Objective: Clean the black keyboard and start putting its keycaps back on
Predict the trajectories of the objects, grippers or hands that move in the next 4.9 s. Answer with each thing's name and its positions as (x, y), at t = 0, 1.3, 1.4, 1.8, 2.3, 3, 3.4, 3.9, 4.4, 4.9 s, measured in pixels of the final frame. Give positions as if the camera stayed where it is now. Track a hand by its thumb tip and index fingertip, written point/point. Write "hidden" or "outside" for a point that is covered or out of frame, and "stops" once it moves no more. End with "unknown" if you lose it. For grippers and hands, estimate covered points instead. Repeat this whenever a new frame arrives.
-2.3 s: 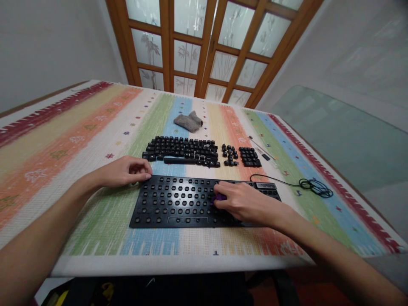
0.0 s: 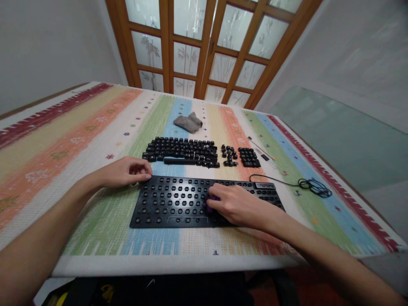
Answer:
purple cleaning cloth: (212, 203) (216, 202) (215, 203) (214, 202) (215, 200) (213, 201) (216, 202) (210, 208) (205, 212) (214, 205)
right hand: (215, 206)/(214, 209) (216, 211)/(216, 210) (216, 211)/(216, 210) (215, 210)/(217, 211) (214, 208)/(214, 207) (214, 208)/(216, 210) (216, 209)/(213, 212) (218, 211)/(208, 210) (214, 215)/(210, 215) (219, 201)/(214, 208)

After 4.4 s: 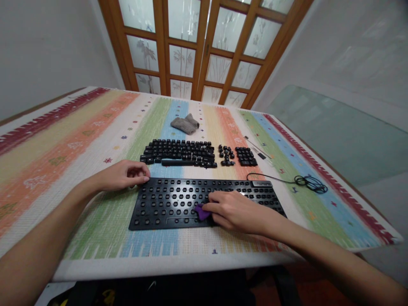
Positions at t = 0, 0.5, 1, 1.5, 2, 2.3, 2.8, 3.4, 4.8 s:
purple cleaning cloth: (203, 212) (212, 205) (230, 193) (213, 220) (217, 221) (219, 220) (221, 224) (195, 213) (175, 219)
right hand: (212, 215)/(208, 215) (216, 200)/(211, 208) (236, 194)/(231, 194) (223, 221)/(217, 220) (224, 223)/(222, 224) (225, 224)/(225, 226) (226, 227)/(229, 229) (206, 213)/(200, 214) (186, 221)/(186, 220)

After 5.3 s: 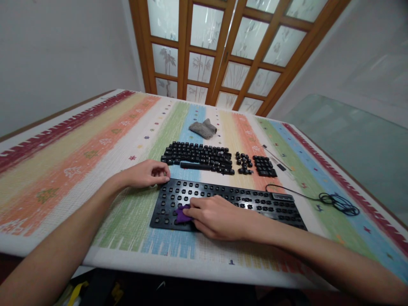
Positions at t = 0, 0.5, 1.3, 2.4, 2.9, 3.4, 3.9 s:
purple cleaning cloth: (184, 216) (189, 218) (196, 228) (232, 216) (182, 211) (197, 213) (231, 214)
right hand: (195, 221)/(190, 220) (195, 218)/(192, 223) (194, 217)/(185, 221) (234, 207)/(223, 211) (198, 214)/(182, 212) (213, 222)/(207, 225) (242, 216)/(239, 222)

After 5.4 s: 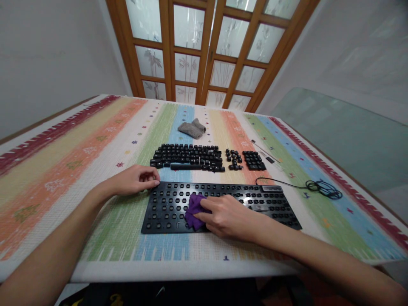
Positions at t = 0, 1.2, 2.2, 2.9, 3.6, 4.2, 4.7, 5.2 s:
purple cleaning cloth: (195, 212) (208, 206) (202, 221) (231, 220) (225, 199) (180, 196) (188, 200) (201, 199)
right hand: (204, 220)/(200, 219) (215, 206)/(210, 205) (223, 228)/(215, 228) (250, 223)/(246, 231) (226, 204)/(229, 202) (192, 197)/(180, 194) (201, 209)/(194, 210) (215, 207)/(209, 212)

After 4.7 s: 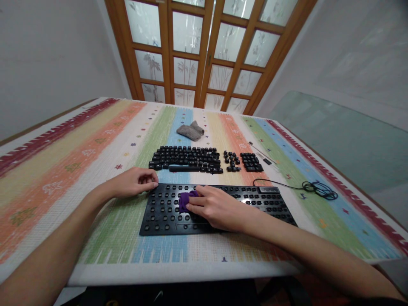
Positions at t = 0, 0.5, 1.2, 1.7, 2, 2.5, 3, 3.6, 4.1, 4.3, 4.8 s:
purple cleaning cloth: (186, 201) (199, 201) (214, 203) (217, 203) (224, 204) (236, 203) (247, 201) (229, 204) (225, 210) (226, 210) (235, 213)
left hand: (159, 186)/(155, 188) (158, 186)/(154, 188) (158, 186)/(155, 188) (158, 186)/(155, 188) (158, 186)/(154, 188) (159, 186)/(155, 188) (158, 185)/(155, 187) (201, 218)/(206, 192) (213, 240)/(220, 190) stops
right hand: (199, 210)/(192, 211) (213, 208)/(208, 214) (229, 205)/(219, 208) (231, 205)/(222, 207) (237, 203)/(229, 206) (249, 201)/(240, 206) (260, 200)/(251, 204) (244, 207)/(231, 203) (238, 213)/(229, 214) (240, 213)/(230, 214) (247, 211)/(238, 214)

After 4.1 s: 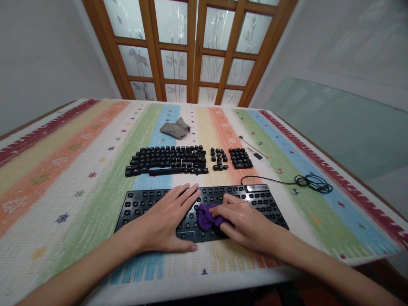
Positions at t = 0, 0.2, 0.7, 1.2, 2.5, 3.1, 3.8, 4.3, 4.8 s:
purple cleaning cloth: (208, 216) (209, 216) (219, 217) (223, 216) (198, 228) (207, 227) (233, 227) (228, 226) (196, 236)
black keyboard without keycaps: (201, 213) (201, 214) (201, 214) (202, 215) (192, 214) stops
left hand: (194, 250)/(202, 194) (194, 250)/(201, 193) (195, 250)/(200, 192) (195, 250)/(200, 195) (183, 245)/(191, 198) stops
right hand: (221, 219)/(212, 220) (223, 219)/(213, 220) (232, 215)/(223, 218) (237, 212)/(228, 215) (216, 232)/(203, 235) (227, 226)/(215, 232) (249, 220)/(236, 225) (243, 219)/(231, 222) (210, 243)/(199, 243)

